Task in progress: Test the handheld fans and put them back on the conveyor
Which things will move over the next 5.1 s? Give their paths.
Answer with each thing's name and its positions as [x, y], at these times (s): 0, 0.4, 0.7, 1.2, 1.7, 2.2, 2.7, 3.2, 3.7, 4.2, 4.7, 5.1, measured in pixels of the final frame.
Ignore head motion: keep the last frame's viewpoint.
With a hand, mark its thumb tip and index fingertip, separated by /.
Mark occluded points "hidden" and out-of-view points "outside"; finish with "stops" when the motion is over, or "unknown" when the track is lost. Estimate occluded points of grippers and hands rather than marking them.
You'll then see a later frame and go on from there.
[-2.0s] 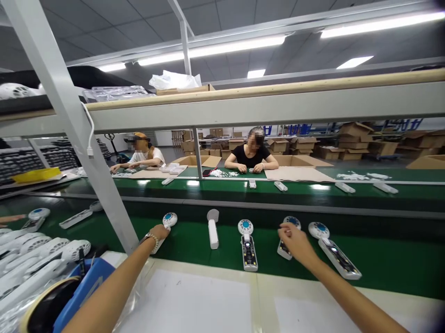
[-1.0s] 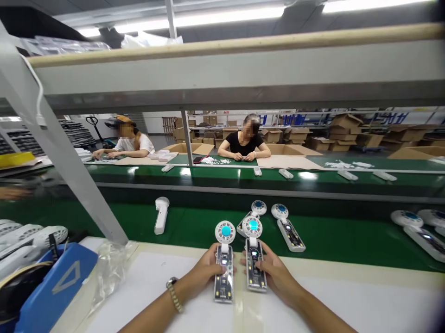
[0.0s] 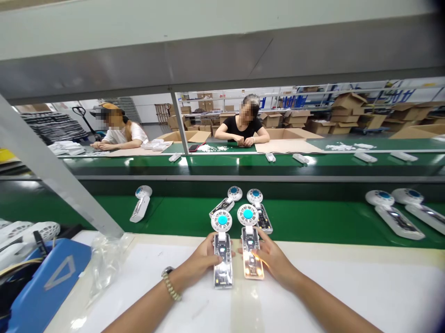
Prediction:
white handheld fan with blue hub: [222, 250] [224, 252] [223, 251] [224, 250] [225, 250] [225, 249] [225, 250] [226, 250] [226, 251] [200, 257] [171, 212] [171, 212]
white handheld fan with blue hub: [250, 242] [252, 243] [251, 242] [251, 242] [251, 243] [251, 242] [250, 243] [251, 243] [251, 243] [249, 254] [219, 214] [219, 214]
white handheld fan with blue hub: [261, 211] [261, 211] [261, 211] [261, 211] [261, 211] [261, 211] [261, 211] [261, 211] [261, 211] [261, 211] [141, 210] [156, 206]
white handheld fan with blue hub: [394, 215] [394, 215] [394, 215] [394, 215] [394, 215] [394, 215] [394, 215] [394, 215] [394, 215] [394, 215] [258, 212] [249, 231]
left hand: [225, 260]/[225, 238] [225, 258]/[226, 239] [225, 257]/[225, 239] [227, 256]/[226, 238] [227, 257]/[226, 239] [226, 261]/[225, 237] [227, 263]/[226, 237] [227, 263]/[226, 237] [226, 264]/[226, 237] [215, 216]/[226, 237] [153, 197]/[152, 197] [167, 202]/[167, 207]
right hand: [253, 247]/[251, 227] [254, 248]/[249, 227] [253, 248]/[250, 227] [252, 249]/[250, 227] [251, 249]/[250, 228] [251, 248]/[250, 228] [253, 253]/[251, 227] [252, 254]/[251, 228] [252, 253]/[250, 228] [249, 218]/[241, 239] [254, 204]/[262, 202] [240, 222]/[243, 219]

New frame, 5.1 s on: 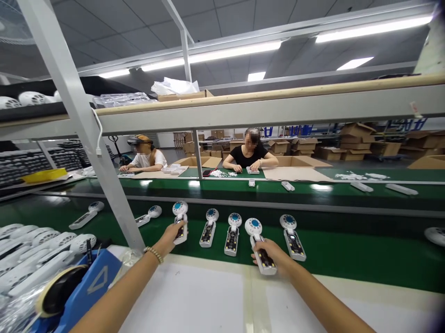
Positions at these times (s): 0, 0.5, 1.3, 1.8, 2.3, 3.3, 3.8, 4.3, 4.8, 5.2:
white handheld fan with blue hub: [181, 224] [236, 260] [240, 258] [241, 258] [241, 257] [243, 257] [243, 256] [244, 256] [236, 264] [179, 224]
white handheld fan with blue hub: [260, 247] [265, 261] [263, 256] [263, 253] [263, 253] [263, 253] [264, 254] [264, 255] [267, 268] [192, 225]
white handheld fan with blue hub: [292, 238] [292, 238] [292, 238] [292, 238] [292, 238] [292, 238] [292, 238] [292, 238] [292, 238] [183, 223]
white handheld fan with blue hub: hidden [406, 246] [406, 246] [406, 246] [406, 246] [406, 246] [406, 246] [406, 246] [406, 246] [298, 239]
left hand: [189, 221]/[188, 226] [243, 261]/[238, 250] [244, 276]/[242, 257] [244, 274]/[241, 255] [243, 274]/[242, 256] [245, 279]/[243, 257] [245, 279]/[243, 257] [245, 276]/[245, 256] [236, 238]/[247, 259] [191, 216]/[185, 219]
right hand: [252, 244]/[255, 242] [267, 266]/[265, 250] [268, 269]/[265, 251] [267, 267]/[265, 250] [267, 269]/[266, 251] [268, 274]/[265, 251] [269, 274]/[265, 251] [269, 273]/[265, 252] [266, 242]/[258, 264] [292, 233]/[297, 229]

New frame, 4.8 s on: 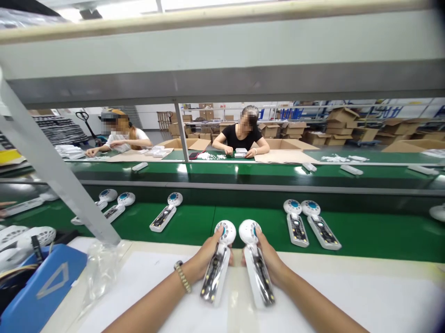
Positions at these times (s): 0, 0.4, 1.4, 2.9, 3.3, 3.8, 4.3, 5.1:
white handheld fan with blue hub: [218, 263] [114, 205] stops
white handheld fan with blue hub: [257, 264] [40, 212] stops
white handheld fan with blue hub: [165, 213] [157, 212] [221, 257] [223, 255] stops
white handheld fan with blue hub: [295, 223] [288, 223] [252, 253] [246, 247] stops
left hand: [221, 225]/[233, 245] [171, 202]/[165, 207] [227, 257]/[224, 241] [227, 265]/[226, 245] [227, 264]/[227, 244] [228, 263]/[227, 246] [227, 265]/[226, 245] [228, 270]/[226, 245]
right hand: [254, 228]/[245, 250] [281, 216]/[286, 212] [251, 249]/[251, 231] [250, 253]/[246, 234] [250, 253]/[245, 234] [249, 254]/[247, 234] [248, 254]/[246, 235] [250, 259]/[247, 233]

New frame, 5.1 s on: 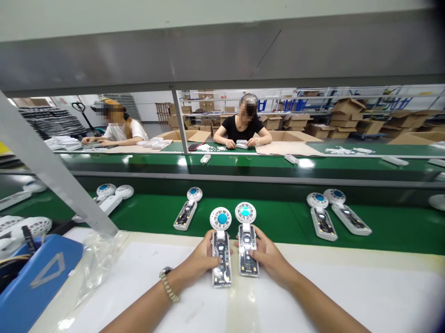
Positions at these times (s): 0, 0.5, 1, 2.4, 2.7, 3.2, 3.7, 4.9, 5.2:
white handheld fan with blue hub: [221, 247] [221, 247] [222, 247] [165, 211] stops
white handheld fan with blue hub: [247, 240] [247, 240] [248, 240] [208, 203] stops
white handheld fan with blue hub: [188, 209] [188, 209] [188, 209] [161, 202] [210, 236] [220, 244] [222, 245] stops
white handheld fan with blue hub: [321, 216] [321, 216] [321, 216] [252, 227] [248, 246] [252, 244] stops
left hand: [226, 262]/[224, 236] [225, 263]/[224, 237] [225, 263]/[224, 237] [177, 201]/[175, 208] [219, 227]/[218, 231] [227, 248]/[225, 233] [226, 256]/[227, 235] stops
right hand: [249, 251]/[246, 225] [249, 251]/[246, 226] [249, 251]/[246, 225] [241, 222]/[245, 218] [245, 239]/[245, 225] [253, 250]/[249, 228] stops

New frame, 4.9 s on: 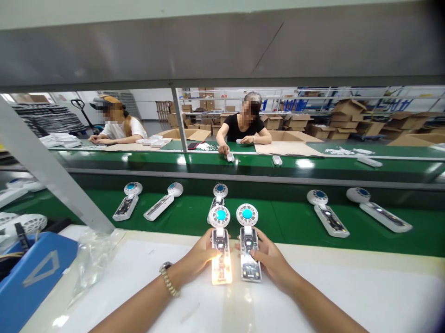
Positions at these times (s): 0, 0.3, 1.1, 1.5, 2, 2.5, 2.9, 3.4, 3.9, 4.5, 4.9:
white handheld fan with blue hub: [220, 245] [220, 246] [220, 244] [220, 244] [220, 245] [208, 262] [149, 196] stops
white handheld fan with blue hub: [249, 243] [249, 243] [248, 244] [248, 243] [248, 244] [268, 266] [237, 204] stops
white handheld fan with blue hub: [218, 199] [218, 199] [218, 199] [218, 199] [218, 199] [218, 199] [218, 199] [108, 205] [135, 239] [219, 247] [225, 239]
white handheld fan with blue hub: [327, 214] [327, 214] [327, 214] [327, 214] [327, 214] [327, 214] [327, 214] [228, 208] [217, 251] [250, 246] [253, 237]
left hand: [226, 253]/[226, 236] [226, 255]/[227, 237] [224, 260]/[226, 236] [224, 260]/[226, 236] [224, 261]/[226, 235] [212, 227]/[223, 242] [185, 188]/[182, 189] [152, 204]/[145, 205] [194, 212]/[193, 211] [227, 250]/[225, 232] [228, 248]/[227, 231]
right hand: [250, 248]/[247, 228] [250, 248]/[247, 228] [250, 252]/[247, 227] [250, 252]/[246, 226] [250, 254]/[247, 227] [270, 226]/[255, 244] [282, 200]/[284, 197] [227, 204]/[231, 205] [221, 236]/[228, 231] [250, 247]/[246, 228] [251, 244]/[248, 227]

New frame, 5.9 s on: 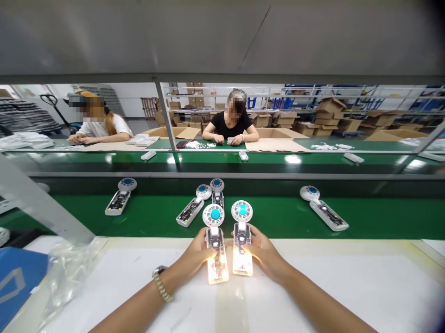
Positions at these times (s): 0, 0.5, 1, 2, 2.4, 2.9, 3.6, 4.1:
white handheld fan with blue hub: [216, 244] [217, 245] [217, 244] [216, 244] [217, 244] [216, 244] [211, 253] [173, 201]
white handheld fan with blue hub: [242, 238] [241, 238] [241, 239] [241, 240] [241, 239] [241, 240] [251, 246] [261, 203]
left hand: [220, 252]/[220, 233] [223, 252]/[221, 233] [222, 252]/[220, 233] [222, 258]/[220, 234] [222, 258]/[221, 233] [221, 260]/[221, 234] [213, 237]/[219, 236] [157, 186]/[157, 188]
right hand: [242, 244]/[239, 226] [242, 245]/[240, 225] [242, 246]/[240, 225] [243, 251]/[239, 226] [242, 251]/[239, 226] [242, 251]/[239, 225] [256, 228]/[245, 234] [258, 193]/[266, 187]

